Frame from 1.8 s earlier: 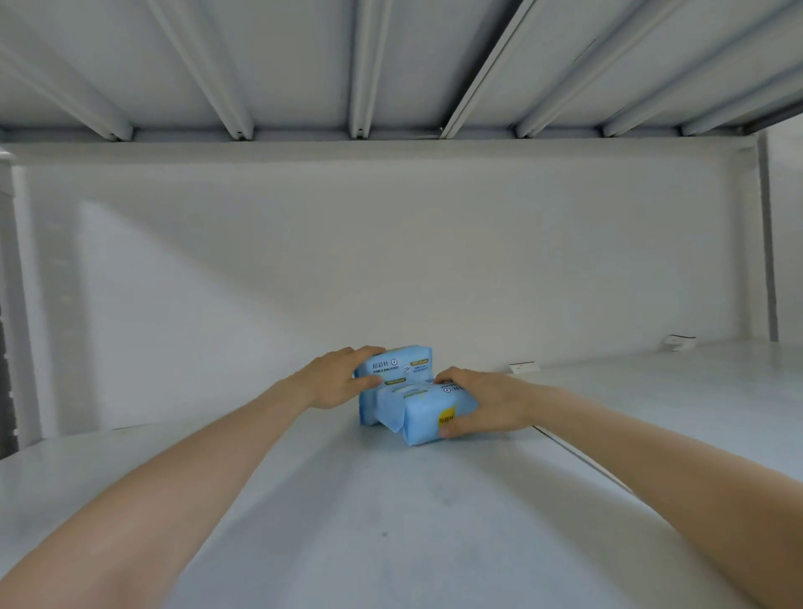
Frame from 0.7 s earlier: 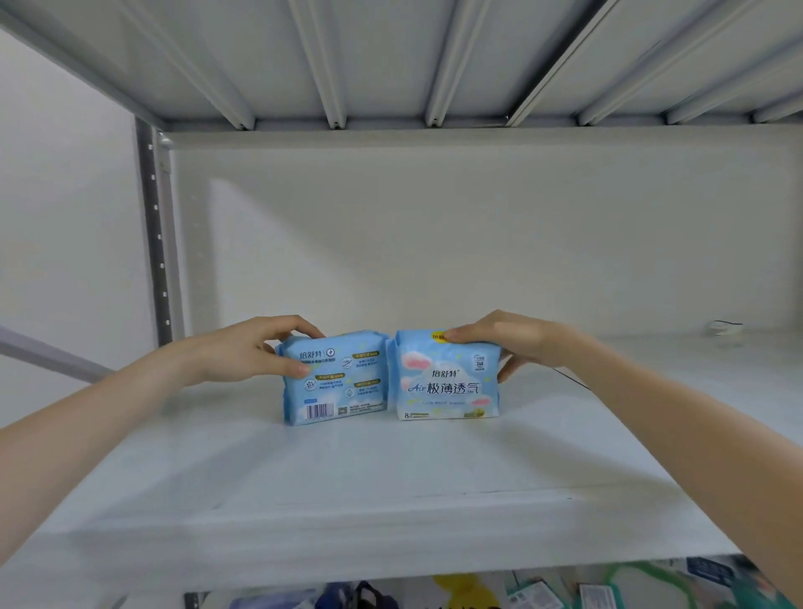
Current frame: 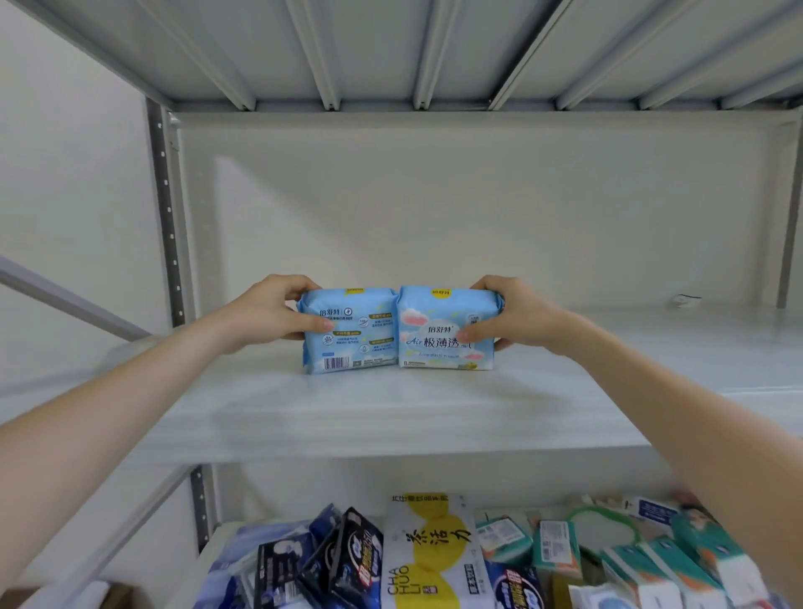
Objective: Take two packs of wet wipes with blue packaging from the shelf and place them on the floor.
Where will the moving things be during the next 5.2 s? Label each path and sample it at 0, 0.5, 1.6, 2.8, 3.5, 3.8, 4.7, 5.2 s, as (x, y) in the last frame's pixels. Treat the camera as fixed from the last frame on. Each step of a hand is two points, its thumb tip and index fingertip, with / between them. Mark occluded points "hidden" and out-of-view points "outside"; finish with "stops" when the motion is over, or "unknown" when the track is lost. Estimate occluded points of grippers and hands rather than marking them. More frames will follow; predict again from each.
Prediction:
blue wipes pack: (350, 330) (473, 333) hidden outside outside outside outside outside
blue wipes pack: (447, 328) (630, 309) hidden outside outside outside outside outside
left hand: (333, 326)/(329, 307) (427, 335)/(395, 309) unknown
right hand: (460, 342)/(467, 309) (638, 343)/(644, 290) unknown

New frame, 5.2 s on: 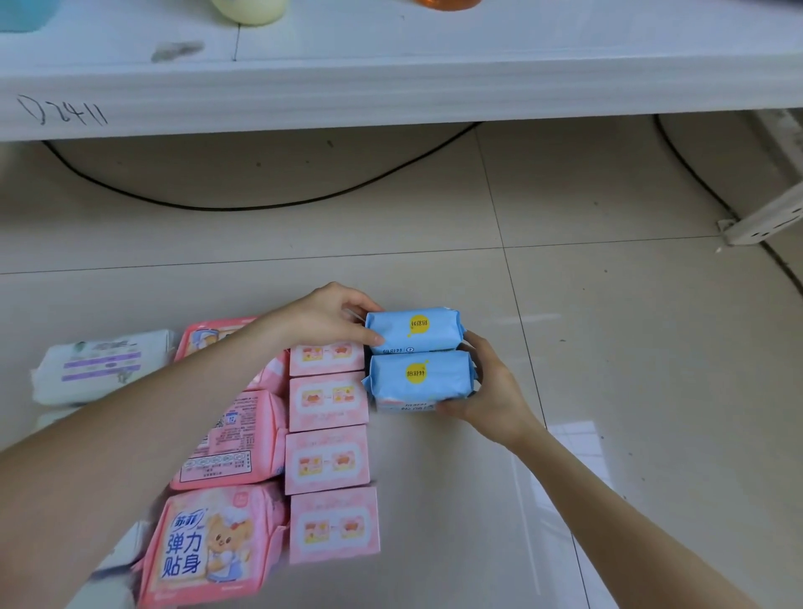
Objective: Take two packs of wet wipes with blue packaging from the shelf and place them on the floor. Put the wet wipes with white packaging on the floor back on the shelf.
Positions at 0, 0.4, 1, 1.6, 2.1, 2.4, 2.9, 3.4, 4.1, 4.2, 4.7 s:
white and purple wipes pack: (103, 367) (103, 367) (103, 367) (103, 367) (103, 367) (103, 367) (103, 367) (131, 352) outside outside hidden
white and purple wipes pack: (56, 419) (56, 419) (56, 419) (56, 419) (56, 419) (56, 419) (56, 419) (85, 433) outside outside hidden
left hand: (378, 341)/(385, 318) (384, 326)/(374, 303) (317, 470)/(307, 392) unknown
right hand: (437, 404)/(452, 332) (450, 409)/(478, 333) (500, 490)/(522, 387) unknown

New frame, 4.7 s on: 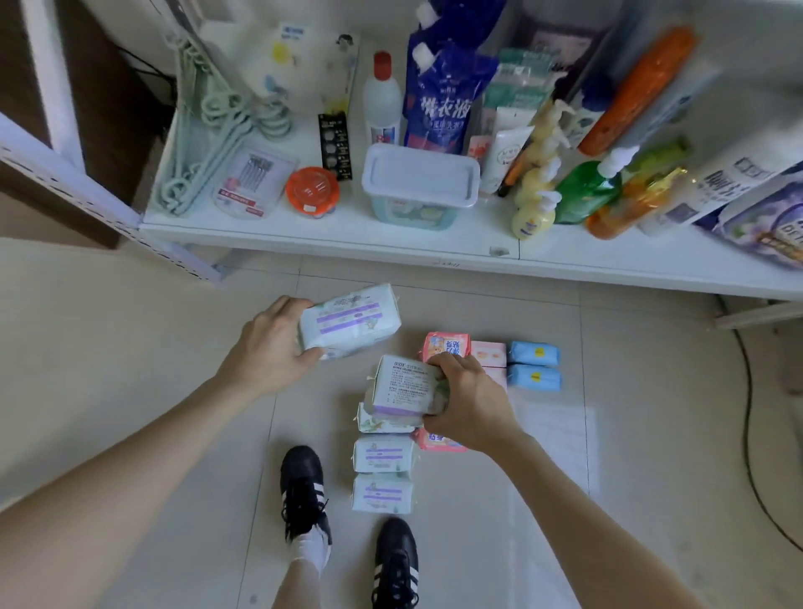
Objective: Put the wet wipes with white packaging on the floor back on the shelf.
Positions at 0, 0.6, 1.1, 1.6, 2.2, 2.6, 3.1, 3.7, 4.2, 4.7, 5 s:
white and purple wipes pack: (408, 387) (585, 256) hidden hidden hidden hidden hidden hidden hidden hidden hidden

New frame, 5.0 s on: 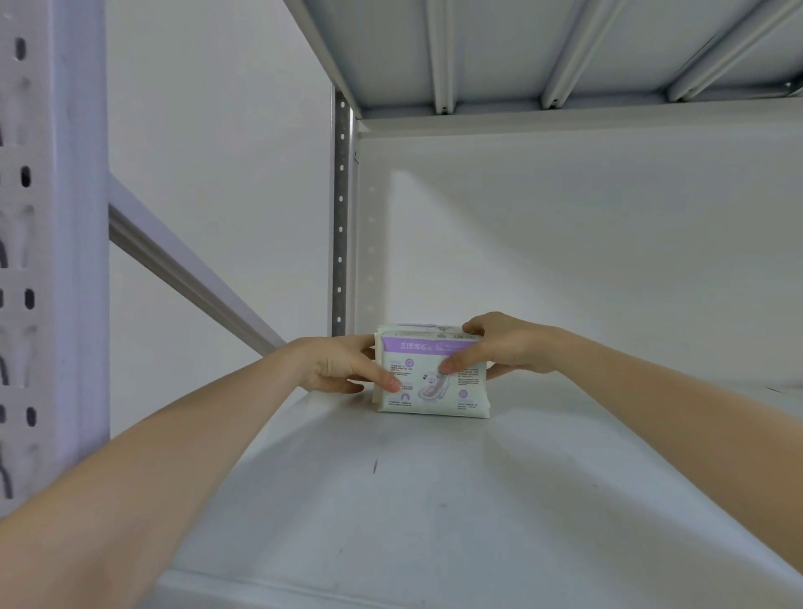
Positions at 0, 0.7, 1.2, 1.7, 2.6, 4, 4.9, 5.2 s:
white and purple wipes pack: (433, 375) (432, 375) (430, 391) stops
left hand: (399, 397)/(409, 360) (407, 392)/(372, 353) (362, 388)/(339, 345) outside/(325, 543) unknown
right hand: (443, 370)/(454, 351) (438, 362)/(470, 312) (481, 397)/(508, 334) outside/(617, 567) unknown

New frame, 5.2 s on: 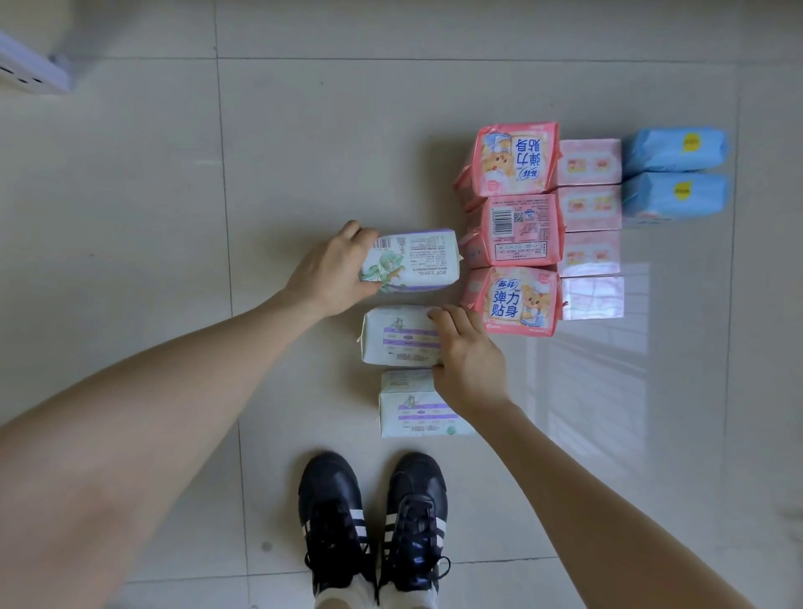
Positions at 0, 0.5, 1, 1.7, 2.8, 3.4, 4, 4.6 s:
white and purple wipes pack: (410, 260) (371, 187) hidden hidden hidden hidden hidden hidden
left hand: (376, 282)/(369, 240) (329, 244)/(309, 172) unknown
right hand: (455, 371)/(437, 326) (482, 385)/(463, 319) unknown

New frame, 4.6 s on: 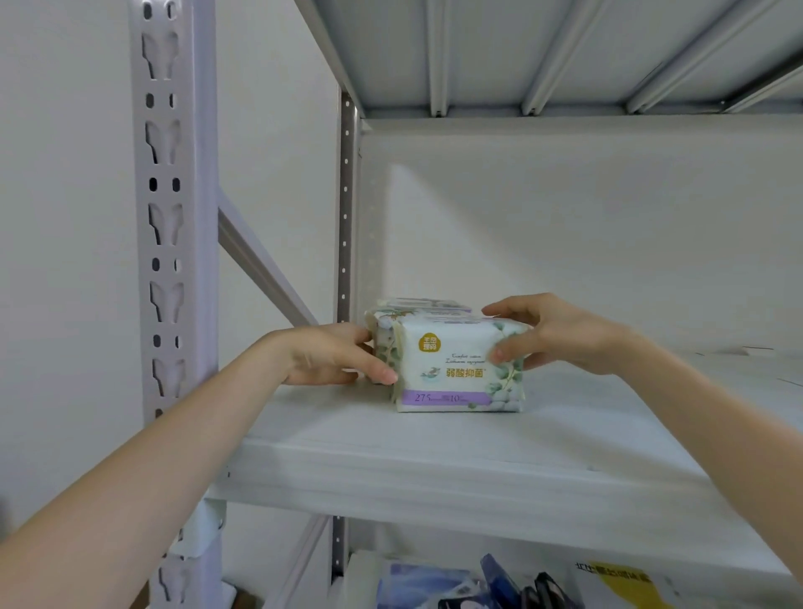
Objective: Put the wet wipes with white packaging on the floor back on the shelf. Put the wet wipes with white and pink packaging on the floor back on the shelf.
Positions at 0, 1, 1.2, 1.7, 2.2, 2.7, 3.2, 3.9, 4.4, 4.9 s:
white and purple wipes pack: (391, 337) (418, 313) (418, 313) hidden hidden hidden hidden hidden hidden hidden
white and purple wipes pack: (459, 364) (419, 360) (420, 359) (419, 359) (419, 359) (419, 359) hidden hidden hidden hidden
left hand: (388, 386)/(404, 359) (389, 389)/(400, 359) (394, 389)/(385, 358) (363, 414)/(329, 352) outside unknown
right hand: (488, 364)/(481, 318) (451, 358)/(462, 322) (445, 356)/(470, 317) (471, 389)/(501, 331) outside unknown

